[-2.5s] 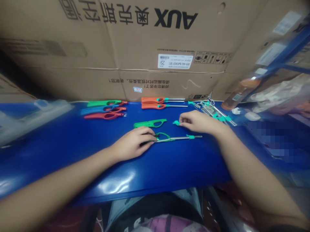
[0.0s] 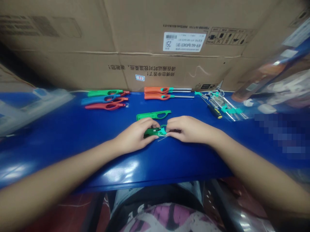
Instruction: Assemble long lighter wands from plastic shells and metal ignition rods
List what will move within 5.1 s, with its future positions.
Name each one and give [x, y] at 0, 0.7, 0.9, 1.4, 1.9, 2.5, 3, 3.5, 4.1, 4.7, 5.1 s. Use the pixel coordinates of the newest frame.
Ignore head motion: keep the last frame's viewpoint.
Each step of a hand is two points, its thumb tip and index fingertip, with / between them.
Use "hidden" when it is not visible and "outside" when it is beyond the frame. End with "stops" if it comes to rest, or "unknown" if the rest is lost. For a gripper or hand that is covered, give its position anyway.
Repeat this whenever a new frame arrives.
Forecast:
left hand: [158, 137]/[160, 129] [158, 133]/[160, 128] [157, 134]/[160, 129] [157, 136]/[160, 128] [158, 135]/[160, 128] [156, 134]/[160, 127] [156, 134]/[160, 127] [156, 134]/[160, 128] [156, 134]/[161, 129] [156, 129]/[162, 127] [157, 133]/[161, 123]
right hand: [169, 134]/[171, 137] [164, 135]/[168, 132] [168, 136]/[167, 133] [168, 135]/[166, 134] [166, 137]/[161, 138] [169, 139]/[160, 136] [168, 139]/[167, 139] [170, 134]/[166, 134] stops

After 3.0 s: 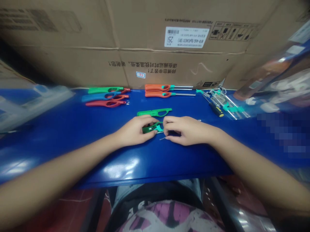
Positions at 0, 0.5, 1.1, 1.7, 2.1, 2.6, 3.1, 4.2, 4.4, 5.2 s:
green lighter shell half with metal rod: [155, 128] [156, 128] [156, 128] [156, 128] [158, 128] [163, 125] [164, 125] [168, 124] [169, 123] [162, 129]
small teal plastic trigger: [159, 128] [159, 128] [159, 128] [159, 127] [160, 127] [166, 125] [166, 125] [164, 122] [164, 122] [167, 126]
left hand: [156, 132]/[161, 125] [156, 132]/[160, 126] [157, 131]/[162, 127] [157, 127]/[162, 125] [157, 131]/[162, 121] [155, 129]/[166, 124] [154, 129]/[166, 124] [153, 129]/[166, 128] [153, 129]/[166, 128] [157, 122]/[157, 112]
right hand: [169, 137]/[168, 137] [170, 131]/[166, 132] [166, 131]/[166, 131] [165, 129]/[164, 129] [167, 129]/[166, 130] [171, 124]/[169, 126] [171, 125]/[169, 126] [213, 100]/[213, 97] [216, 104]/[215, 103] [168, 119]/[169, 117]

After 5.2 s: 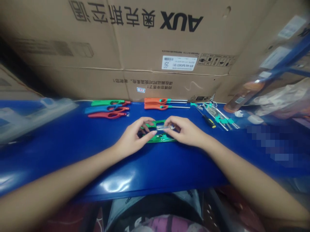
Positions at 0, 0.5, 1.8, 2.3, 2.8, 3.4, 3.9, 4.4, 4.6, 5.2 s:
clear lighter gas reservoir: [163, 128] [158, 130] [156, 136] stops
left hand: [156, 133]/[156, 124] [154, 131]/[156, 130] [156, 136]/[155, 137] stops
right hand: [166, 130]/[166, 129] [163, 140]/[164, 135] [162, 141]/[163, 139] [161, 138]/[164, 139] [162, 142]/[163, 141] [162, 140]/[162, 141] [161, 140]/[163, 141] [161, 141]/[164, 141] [161, 140]/[164, 141] [160, 137]/[164, 138]

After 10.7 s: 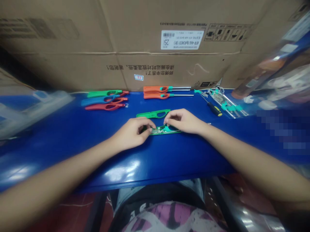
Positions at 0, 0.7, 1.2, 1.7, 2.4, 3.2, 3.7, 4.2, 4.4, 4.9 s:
left hand: [152, 131]/[156, 130] [152, 131]/[157, 129] [153, 131]/[157, 130] [156, 134]/[157, 133] [156, 133]/[157, 133] [156, 136]/[166, 133] stops
right hand: [164, 122]/[165, 125] [161, 130]/[163, 128] [161, 129]/[163, 128] [171, 131]/[170, 131] [175, 130]/[172, 133] [177, 129]/[172, 133] [179, 128]/[174, 131] [178, 130]/[175, 130] [180, 129]/[175, 126] [180, 129]/[182, 129]

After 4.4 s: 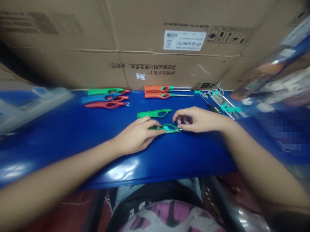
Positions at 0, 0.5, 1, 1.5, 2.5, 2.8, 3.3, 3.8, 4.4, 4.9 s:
right hand: [181, 129]/[175, 126] [181, 129]/[183, 129] [184, 128]/[182, 133] [184, 130]/[184, 134] [179, 131]/[182, 131] [178, 131]/[181, 131] [176, 130]/[181, 131] [175, 130]/[177, 129] [175, 131]/[173, 133] [176, 130]/[173, 134]

